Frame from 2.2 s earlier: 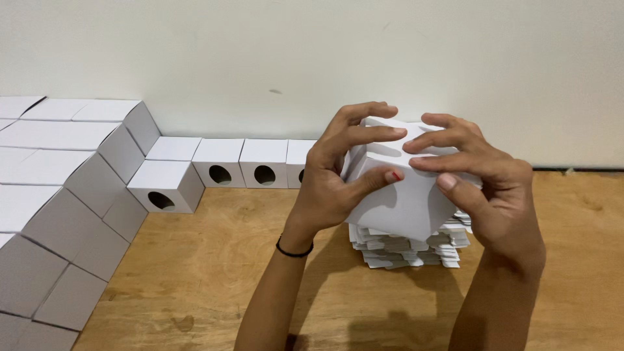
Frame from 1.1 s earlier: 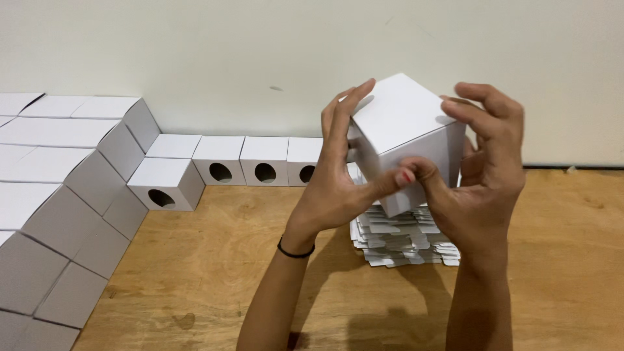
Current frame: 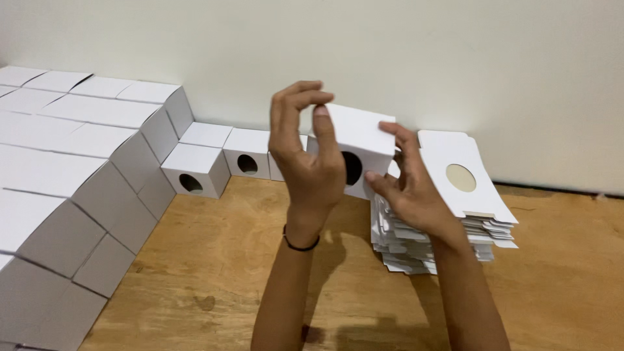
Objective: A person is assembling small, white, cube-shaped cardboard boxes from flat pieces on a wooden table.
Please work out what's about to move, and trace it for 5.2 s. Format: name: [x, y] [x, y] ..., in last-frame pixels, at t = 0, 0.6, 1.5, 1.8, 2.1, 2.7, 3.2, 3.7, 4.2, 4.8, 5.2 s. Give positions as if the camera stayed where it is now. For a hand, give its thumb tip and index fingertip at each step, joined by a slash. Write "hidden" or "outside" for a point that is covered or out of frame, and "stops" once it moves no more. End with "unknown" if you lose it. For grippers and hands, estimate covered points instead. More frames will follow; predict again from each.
white cardboard box with round hole: [357, 151] [260, 186] [249, 177] [247, 178] [247, 179] [259, 180] stops
white foldable cardboard box blank with round hole: [458, 177] [458, 177] [458, 177] [458, 177] [458, 177] [458, 177] [462, 181] [464, 164] [482, 127] [474, 157] [489, 155]
left hand: [318, 114]/[330, 105] [398, 162]/[397, 143] [412, 168]/[417, 151] [411, 170]/[417, 153] [411, 171]/[417, 153] [399, 150]/[401, 142] [419, 194]/[405, 189] [424, 182]/[419, 171] [426, 172]/[435, 141] [440, 262]/[462, 130] [431, 192]/[432, 170]
right hand: [368, 177]/[380, 131] [278, 204]/[280, 176] [263, 205]/[275, 174] [262, 210]/[274, 173] [260, 213]/[277, 175] [403, 208]/[407, 177] [445, 212]/[468, 198] [454, 180]/[493, 170] [462, 157]/[506, 135] [415, 221]/[458, 163] [469, 233]/[491, 192]

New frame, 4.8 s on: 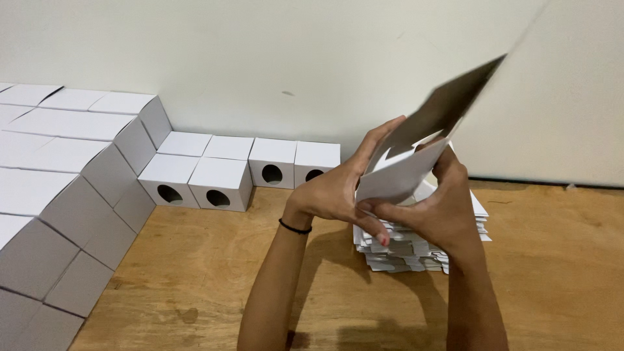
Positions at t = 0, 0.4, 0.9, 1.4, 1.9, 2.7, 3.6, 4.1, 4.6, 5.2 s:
white foldable cardboard box blank with round hole: [414, 146] [429, 143] [434, 131] [400, 161] [390, 156] [443, 118] [421, 105] [412, 124] [413, 127] [419, 120]
left hand: [387, 248]/[402, 121] [377, 182]/[381, 161] [345, 124]/[372, 135] [393, 148]/[373, 118] [376, 129]/[383, 135] [413, 162]/[379, 105] [393, 136]/[370, 114] [389, 137]/[369, 118] [385, 136]/[360, 118] [396, 138]/[370, 111]
right hand: [366, 211]/[403, 153] [416, 218]/[433, 178] [498, 140]/[504, 182] [445, 159]/[438, 115] [419, 192]/[410, 147] [486, 129]/[502, 126] [454, 136]/[438, 146] [468, 137]/[461, 103] [475, 144]/[472, 121] [460, 135]/[498, 129]

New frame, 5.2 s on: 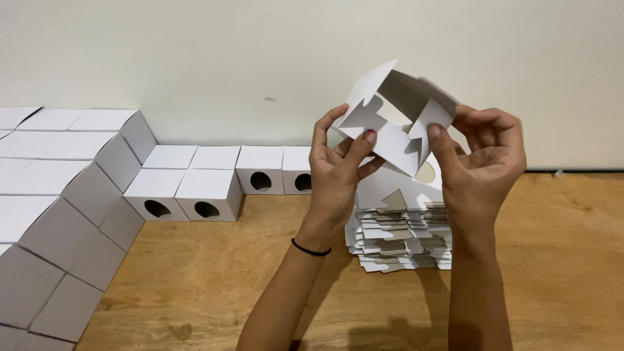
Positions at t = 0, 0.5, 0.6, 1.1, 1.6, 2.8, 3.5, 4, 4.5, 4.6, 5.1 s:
white foldable cardboard box blank with round hole: [398, 119] [402, 115] [405, 112] [415, 118] [417, 142] [401, 160] [412, 149] [420, 136] [386, 135] [387, 129] [390, 132]
left hand: [372, 140]/[347, 114] [398, 154]/[364, 113] [406, 156]/[371, 113] [383, 148]/[359, 106] [351, 140]/[366, 100] [361, 141]/[368, 166] [369, 148]/[371, 128] [379, 144]/[369, 119] [361, 139]/[345, 99] [379, 149]/[359, 99] [380, 152]/[366, 105]
right hand: [435, 133]/[471, 124] [439, 137]/[439, 126] [448, 132]/[454, 112] [462, 132]/[468, 89] [453, 161]/[468, 111] [419, 142]/[429, 142] [457, 133]/[440, 131] [480, 126]/[464, 160] [407, 149]/[417, 142] [402, 157]/[432, 106] [414, 156]/[420, 136]

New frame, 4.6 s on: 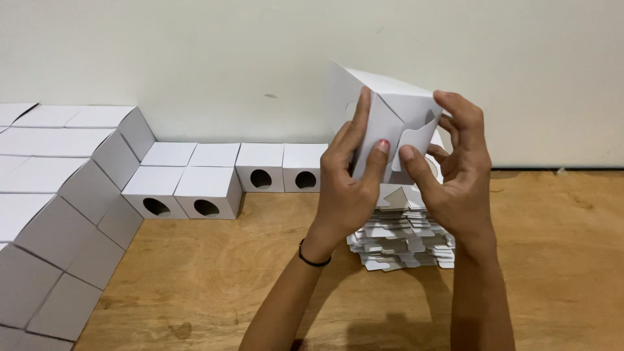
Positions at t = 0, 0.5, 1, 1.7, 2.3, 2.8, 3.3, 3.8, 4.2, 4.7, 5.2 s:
white foldable cardboard box blank with round hole: [392, 127] [395, 130] [422, 142] [418, 142] [404, 145] [409, 152] [404, 147] [398, 151] [380, 144] [381, 133] [376, 136]
left hand: [384, 147]/[364, 96] [385, 150]/[370, 102] [394, 162]/[389, 111] [416, 169]/[376, 98] [407, 178]/[371, 117] [415, 169]/[392, 128] [408, 166]/[382, 125] [414, 171]/[380, 121] [397, 161]/[354, 108] [386, 155]/[351, 110] [379, 150]/[344, 108]
right hand: [408, 155]/[439, 104] [419, 155]/[426, 134] [452, 173]/[452, 101] [423, 154]/[450, 107] [434, 152]/[453, 93] [450, 148]/[458, 91] [460, 140]/[441, 96] [445, 148]/[428, 110] [408, 163]/[422, 101] [402, 173]/[425, 102] [397, 181]/[419, 106]

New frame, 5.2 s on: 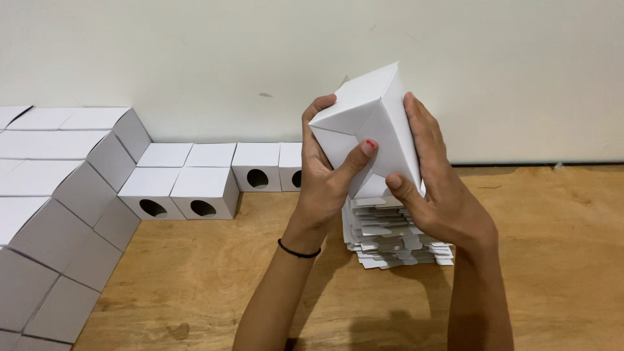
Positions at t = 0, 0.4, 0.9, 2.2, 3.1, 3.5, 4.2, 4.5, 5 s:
white foldable cardboard box blank with round hole: [368, 134] [383, 132] [387, 140] [382, 141] [378, 177] [374, 196] [396, 217] [396, 214] [388, 202]
left hand: [371, 148]/[336, 107] [386, 170]/[356, 103] [349, 150]/[350, 100] [393, 210]/[323, 81] [356, 226]/[336, 97] [356, 231]/[369, 118] [374, 276]/[403, 143] [376, 273]/[398, 134] [373, 260]/[387, 127]
right hand: [389, 179]/[411, 103] [394, 178]/[440, 92] [402, 205]/[472, 94] [397, 184]/[406, 162] [464, 167]/[468, 116] [418, 173]/[413, 166] [423, 189]/[449, 190] [418, 189]/[444, 192] [424, 194]/[448, 201]

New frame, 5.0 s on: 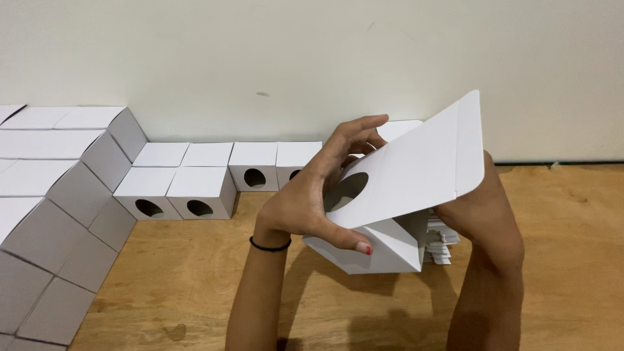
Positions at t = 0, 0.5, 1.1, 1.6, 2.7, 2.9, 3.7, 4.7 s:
white foldable cardboard box blank with round hole: [385, 200] [383, 199] [387, 175] [390, 136] [395, 163] [396, 163] [388, 168] [383, 172]
left hand: [370, 257]/[384, 124] [366, 254]/[380, 124] [364, 235]/[345, 100] [358, 145]/[332, 102] [390, 179]/[388, 169] [394, 175]/[392, 171] [363, 156]/[374, 160] [321, 126]/[356, 137]
right hand: [421, 192]/[445, 199] [428, 186]/[444, 198] [421, 226]/[435, 106] [380, 196]/[447, 98] [422, 172]/[434, 167] [407, 173]/[423, 171] [430, 166]/[429, 150] [400, 175]/[404, 118]

